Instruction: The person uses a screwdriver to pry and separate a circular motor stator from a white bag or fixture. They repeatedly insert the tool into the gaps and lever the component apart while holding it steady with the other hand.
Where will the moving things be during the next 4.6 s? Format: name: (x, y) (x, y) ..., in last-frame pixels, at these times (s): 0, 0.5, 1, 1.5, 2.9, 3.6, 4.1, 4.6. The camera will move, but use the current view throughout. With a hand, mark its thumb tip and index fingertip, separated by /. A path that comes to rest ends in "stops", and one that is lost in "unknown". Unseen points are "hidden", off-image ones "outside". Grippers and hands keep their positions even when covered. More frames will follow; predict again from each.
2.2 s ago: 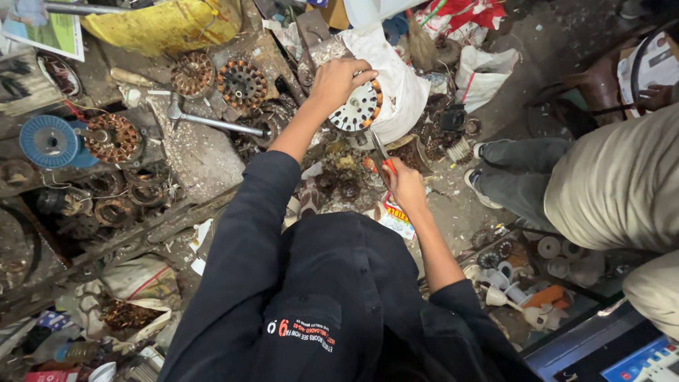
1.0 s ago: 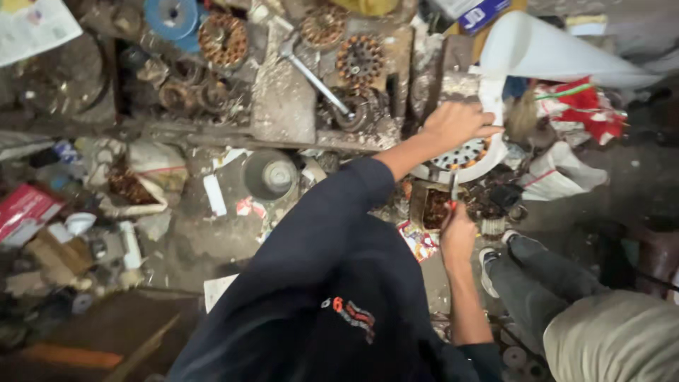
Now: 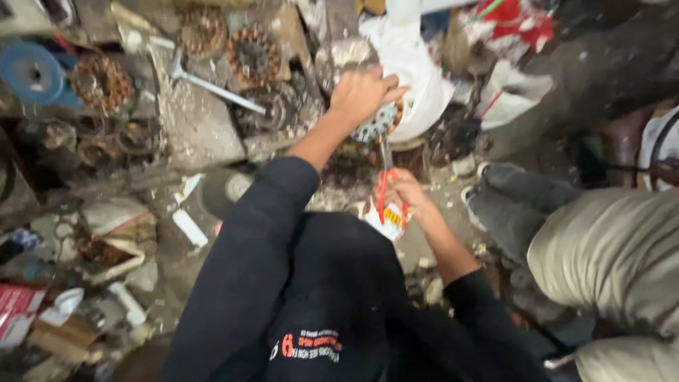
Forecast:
red-handled snips: (387, 175) (386, 154) (381, 164) (375, 160) (373, 159) (369, 168) (358, 158) (374, 163)
white slotted motor stator: (373, 115) (370, 113) (371, 112) (362, 110) (360, 112) (353, 116) (353, 116) (365, 117)
left hand: (404, 92)/(388, 86) (401, 92)/(385, 85) (401, 93)/(385, 86) (386, 88)/(376, 78) (384, 86)/(367, 81) (377, 93)/(362, 87) (378, 92)/(363, 83) (398, 92)/(379, 85)
right hand: (387, 173)/(379, 179) (375, 156)/(377, 146) (371, 160)/(371, 164) (367, 164)/(370, 169) (365, 165)/(369, 177) (362, 171)/(362, 180) (362, 159)/(361, 152) (365, 167)/(362, 175)

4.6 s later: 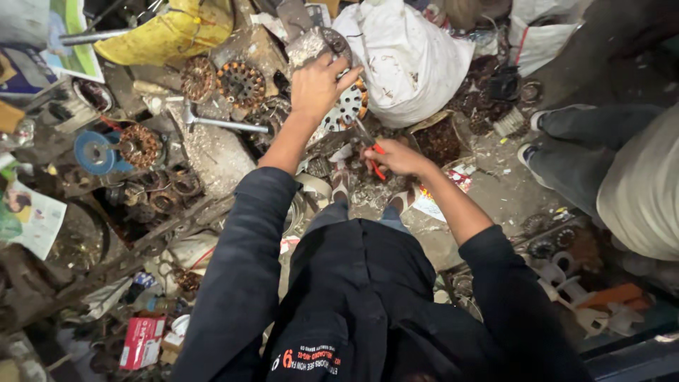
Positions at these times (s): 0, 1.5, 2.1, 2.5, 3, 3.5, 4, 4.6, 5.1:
red-handled snips: (371, 146) (379, 133) (376, 151) (376, 138) (371, 140) (372, 136) (376, 140) (314, 157) (350, 153)
white slotted motor stator: (338, 103) (336, 96) (337, 99) (338, 100) (339, 100) (336, 97) (338, 97) (329, 82) (329, 82)
left hand: (361, 68)/(343, 68) (355, 59)/(338, 58) (362, 67)/(344, 63) (357, 67)/(339, 69) (360, 65)/(342, 65) (363, 59)/(345, 61) (362, 58)/(347, 52) (272, 133)/(286, 125) (217, 182)/(219, 173)
right hand: (362, 152)/(365, 162) (371, 142)/(375, 146) (369, 151)/(368, 163) (372, 134)/(372, 121) (364, 134)/(364, 132) (370, 137)/(372, 130) (374, 146)/(380, 143) (311, 170)/(319, 167) (355, 161)/(352, 154)

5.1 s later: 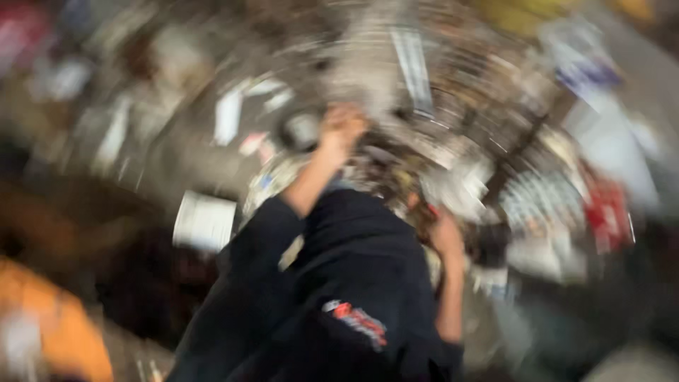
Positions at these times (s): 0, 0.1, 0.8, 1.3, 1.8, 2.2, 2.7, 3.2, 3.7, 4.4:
red-handled snips: (430, 208) (438, 215) (428, 253) (422, 280) (392, 295) (384, 298) (458, 275) (460, 239) (466, 233) (470, 229)
white slotted motor stator: (541, 204) (541, 204) (541, 204) (541, 204) (541, 204) (528, 202) (535, 206) (526, 199) stops
left hand: (344, 103)/(353, 99) (295, 109)/(307, 104) (268, 97)/(263, 98) (353, 93)/(353, 89) (530, 151)/(534, 135) (551, 168)/(544, 154) (579, 194)/(557, 179) (565, 201)/(551, 187) (560, 201)/(547, 185) (558, 201)/(545, 186)
right hand: (427, 218)/(428, 209) (428, 222)/(430, 216) (411, 235)/(412, 233) (422, 271)/(419, 269) (402, 286)/(393, 283) (388, 290)/(384, 289) (465, 267)/(461, 263) (455, 242)/(459, 240) (462, 242)/(468, 238) (470, 232)/(474, 232)

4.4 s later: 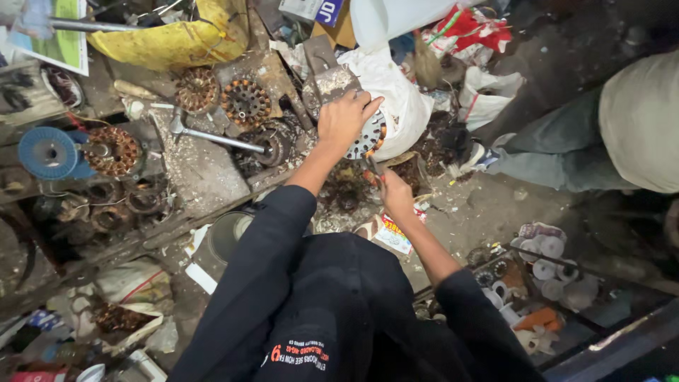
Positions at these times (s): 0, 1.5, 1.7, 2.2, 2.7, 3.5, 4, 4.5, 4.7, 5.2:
right hand: (380, 178)/(383, 174) (365, 176)/(369, 171) (375, 172)/(375, 160) (373, 173)/(375, 169) (372, 179)/(373, 188) (365, 179)/(365, 173) (370, 185)/(365, 183) (363, 179)/(366, 175) (365, 172)/(371, 164) (364, 180)/(365, 187)

